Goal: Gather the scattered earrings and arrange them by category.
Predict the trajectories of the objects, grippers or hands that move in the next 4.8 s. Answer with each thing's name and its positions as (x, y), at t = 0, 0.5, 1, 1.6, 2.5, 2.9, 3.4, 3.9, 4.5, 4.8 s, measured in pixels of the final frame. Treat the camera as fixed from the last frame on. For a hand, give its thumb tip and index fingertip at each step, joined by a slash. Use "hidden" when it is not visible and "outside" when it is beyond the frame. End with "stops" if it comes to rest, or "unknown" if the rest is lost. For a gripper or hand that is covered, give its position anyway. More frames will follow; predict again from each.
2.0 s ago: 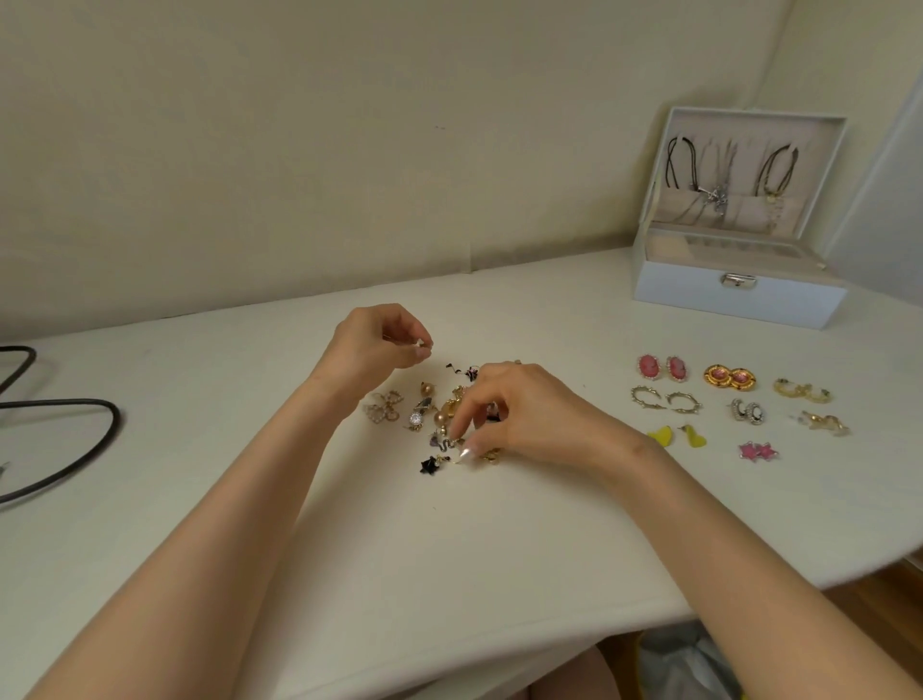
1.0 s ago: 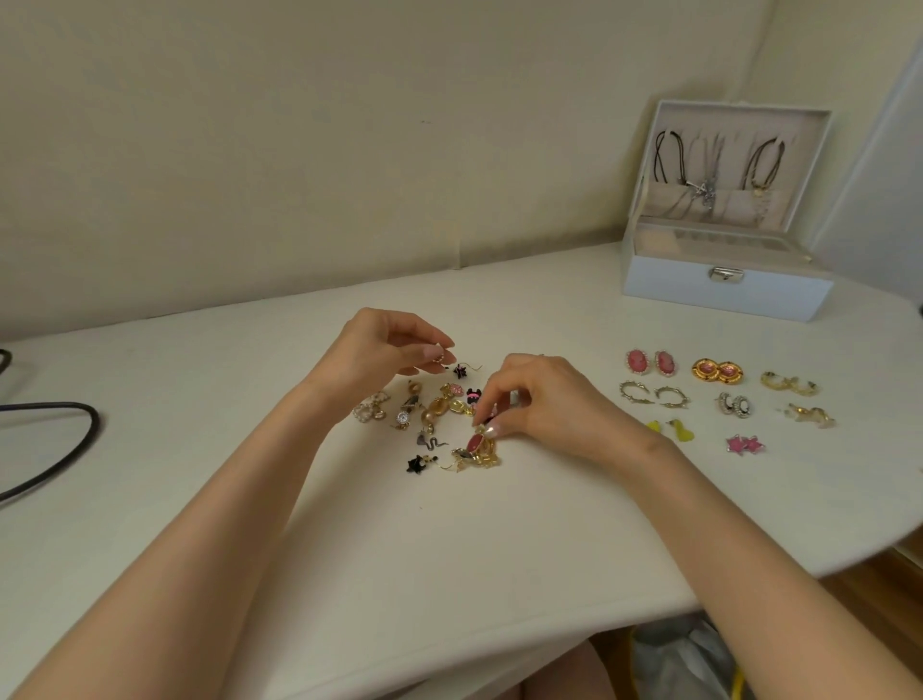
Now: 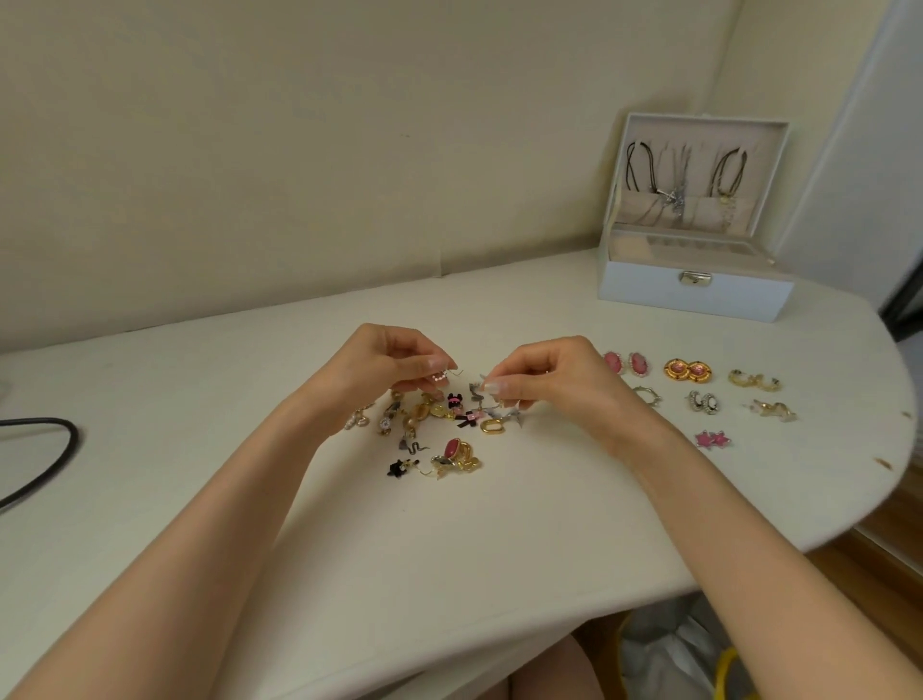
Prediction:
small pale gold ring earring: (438, 375) (470, 392) (506, 402) (674, 425) (765, 451) stops
small pale gold ring earring: (498, 398) (526, 407) (567, 412) (730, 449) (780, 455) (778, 449) stops
left hand: (445, 362)/(454, 368) (479, 380)/(489, 382) (512, 390)/(522, 393) (674, 419)/(685, 412) (763, 435)/(767, 429) (758, 423)/(761, 414) (662, 434)/(638, 419) (450, 382)/(459, 377) (414, 413)/(420, 402) (395, 366)/(399, 363)
right hand: (484, 390)/(483, 386) (505, 387)/(506, 389) (555, 390)/(548, 388) (723, 442)/(718, 428) (782, 454)/(778, 440) (778, 435)/(773, 424) (678, 401)/(674, 406) (528, 401)/(518, 401) (492, 412)/(491, 405) (477, 422)/(484, 415)

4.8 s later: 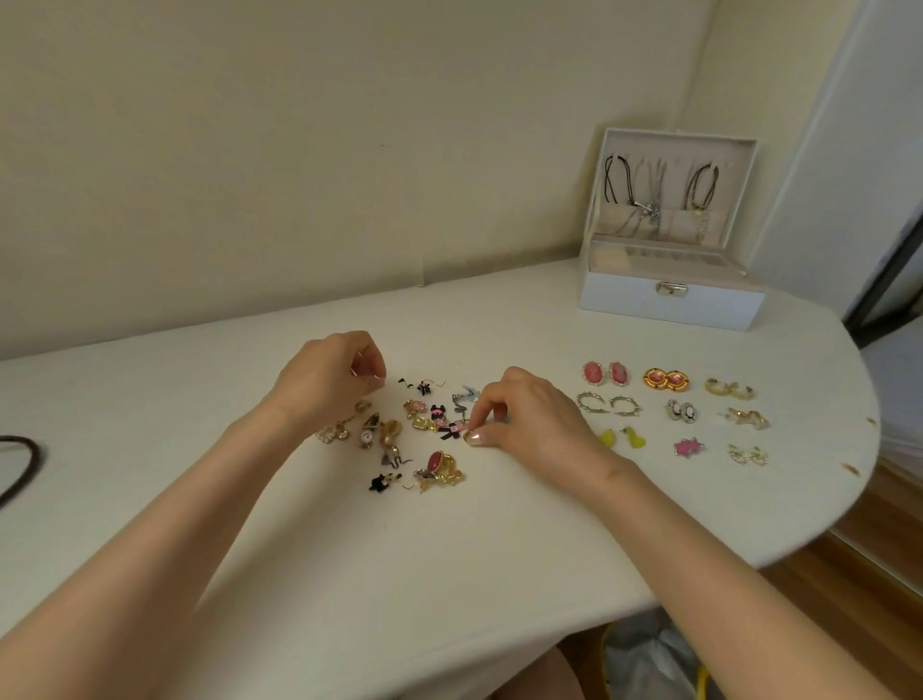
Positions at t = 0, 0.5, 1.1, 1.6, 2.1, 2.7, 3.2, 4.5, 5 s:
rectangular gold hoop earring: (475, 436) (473, 416) (475, 417) hidden hidden (479, 441) (631, 445) (821, 460) (821, 460)
rectangular gold hoop earring: (450, 471) (450, 471) (450, 471) (450, 471) (431, 457) (444, 421) (613, 441) (799, 457) (799, 457)
left hand: (377, 377)/(382, 374) (356, 385)/(364, 383) (354, 449)/(361, 423) (456, 464)/(453, 447) (431, 465)/(426, 443) (453, 441)/(452, 419) (611, 435)/(608, 440) (801, 419)/(786, 413) (657, 424)/(653, 418)
right hand: (461, 433)/(468, 426) (467, 415)/(486, 411) (481, 414)/(468, 411) (467, 453)/(458, 447) (426, 467)/(425, 455) (441, 429)/(456, 421) (628, 459)/(624, 438) (831, 435)/(819, 414) (783, 457)/(778, 446)

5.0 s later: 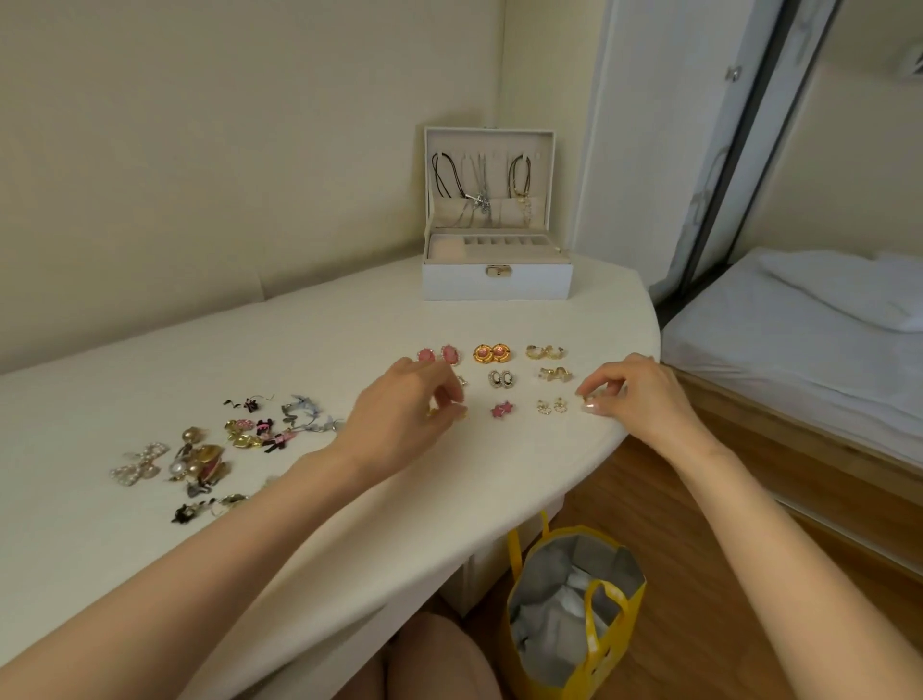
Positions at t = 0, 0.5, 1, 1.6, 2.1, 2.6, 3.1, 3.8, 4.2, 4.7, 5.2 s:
dark gem earring: (185, 452) (185, 452) (185, 452) (185, 452) (185, 452) (186, 449) (178, 408) (271, 473) stops
small pale pink drop earring: (271, 486) (271, 486) (271, 486) (279, 467) (277, 463) (292, 451) hidden hidden hidden hidden hidden
left hand: (463, 395)/(461, 391) (378, 447)/(365, 443) (226, 469)/(224, 466) (167, 443)/(174, 441) (133, 455)/(138, 449) (203, 454)/(189, 442) (184, 402)/(163, 401) (262, 432)/(255, 417) (125, 443)/(125, 437) (119, 467)/(133, 457) (180, 472)/(165, 474)
right hand: (582, 401)/(576, 393) (439, 421)/(436, 417) (266, 471)/(245, 467) (280, 467)/(282, 461) (273, 470)/(263, 460) (292, 458)/(297, 455) (312, 434)/(296, 429) (316, 421)/(310, 420) (340, 409)/(316, 406) (331, 416)/(309, 412) (314, 428)/(294, 427)

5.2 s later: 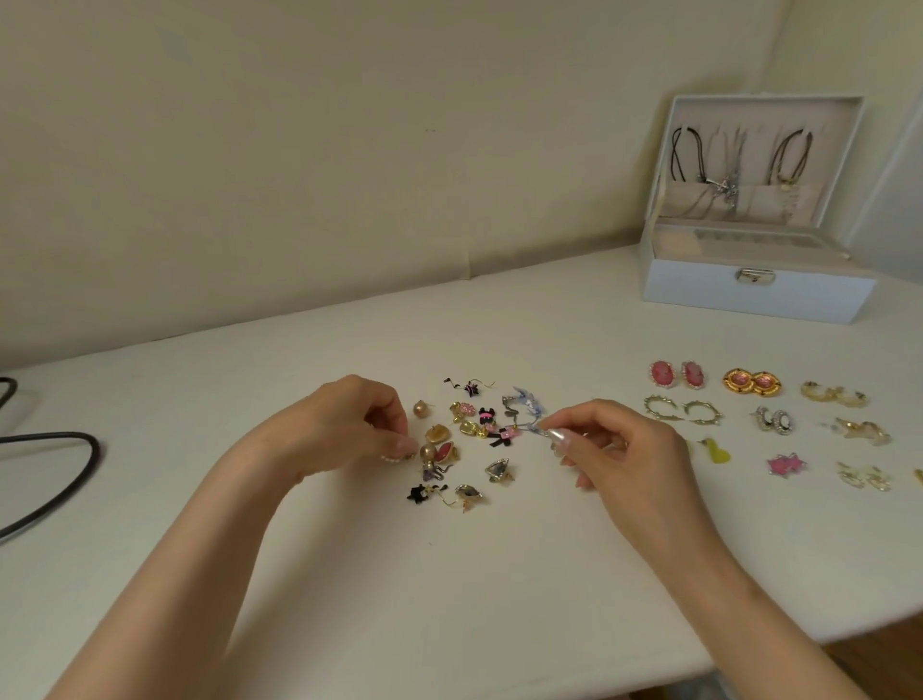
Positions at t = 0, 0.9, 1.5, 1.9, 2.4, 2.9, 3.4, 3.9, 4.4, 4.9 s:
red gem gold earring: (444, 452) (444, 452) (444, 452) (444, 452) (444, 451) (458, 463) (458, 463) (458, 460) (471, 436) (459, 453)
blue star dangling earring: (522, 401) (522, 401) (531, 380) hidden hidden hidden hidden (525, 376) hidden hidden
left hand: (414, 447)/(404, 446) (411, 396)/(470, 382) (402, 405)/(466, 378) (398, 382)/(432, 361) (448, 431)/(439, 424) (412, 438)/(423, 428) (390, 401)/(415, 400) (396, 432)/(385, 418) (356, 405)/(360, 406) (427, 415)/(416, 404)
right hand: (553, 434)/(540, 431) (560, 335)/(513, 358) (569, 373)/(525, 387) (550, 372)/(509, 397) (503, 396)/(455, 423) (493, 411)/(446, 431) (481, 416)/(462, 425) (443, 467)/(437, 456) (463, 442)/(460, 431) (438, 413)/(432, 411)

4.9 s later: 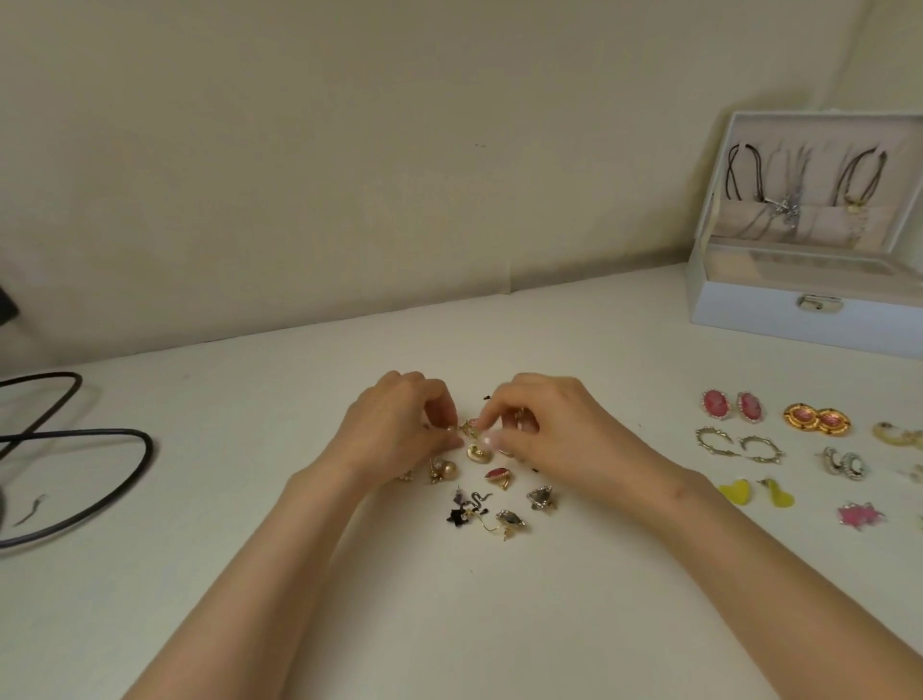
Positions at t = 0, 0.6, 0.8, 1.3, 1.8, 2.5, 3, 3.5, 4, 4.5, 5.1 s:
small pale pink drop earring: hidden hidden hidden hidden hidden (480, 389) (568, 443) (737, 515) (772, 569) (774, 547) (759, 533)
small pale pink drop earring: (473, 427) (473, 427) (474, 426) (481, 407) (476, 398) (495, 402) (590, 454) (772, 539) (836, 590) (822, 585) (801, 551)
left hand: (466, 434)/(456, 422) (438, 406)/(444, 405) (440, 423)/(450, 421) (469, 416)/(456, 403) (484, 395)/(472, 391) (477, 391)/(487, 380) (577, 442)/(565, 438) (715, 513)/(724, 507) (757, 558)/(779, 551) (770, 556)/(755, 534) (777, 528)/(742, 510)
right hand: (480, 434)/(473, 431) (495, 394)/(460, 394) (476, 426)/(463, 416) (483, 390)/(474, 396) (489, 385)/(472, 390) (503, 401)/(494, 387) (581, 449)/(591, 440) (754, 515)/(743, 498) (792, 554)/(799, 552) (785, 547)/(786, 546) (773, 521)/(764, 518)

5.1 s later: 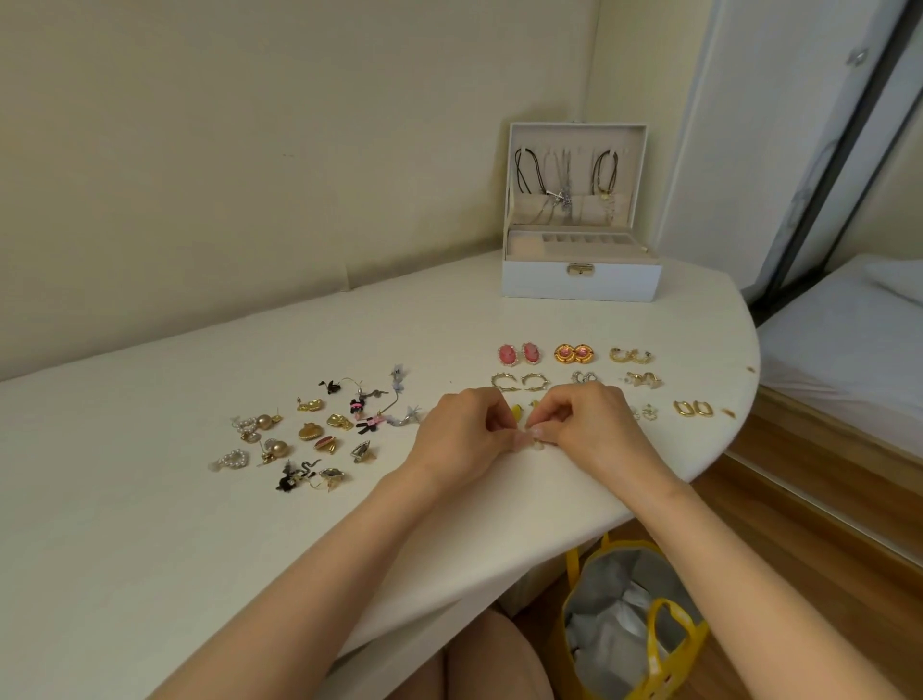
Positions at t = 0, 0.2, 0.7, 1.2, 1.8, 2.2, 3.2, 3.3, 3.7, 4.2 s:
pearl heart earring: (244, 424) (244, 424) (244, 424) (244, 424) (244, 424) (239, 426) (225, 429) (226, 428) (215, 413) (278, 385)
pearl heart earring: (234, 459) (234, 459) (234, 459) (234, 459) (234, 459) (234, 459) (234, 459) (234, 459) (229, 459) (295, 398)
left hand: (534, 433)/(513, 427) (535, 429)/(515, 426) (472, 412)/(467, 410) (285, 381)/(287, 380) (271, 396)/(259, 399) (273, 412)/(263, 415) (246, 433)/(229, 421) (241, 428)/(227, 419) (224, 411)/(221, 403) (291, 371)/(291, 372)
right hand: (534, 429)/(526, 428) (537, 424)/(529, 425) (494, 400)/(490, 403) (380, 405)/(368, 408) (334, 425)/(344, 417) (342, 417)/(348, 413) (249, 438)/(244, 434) (252, 448)/(251, 440) (217, 456)/(209, 445) (308, 398)/(287, 395)

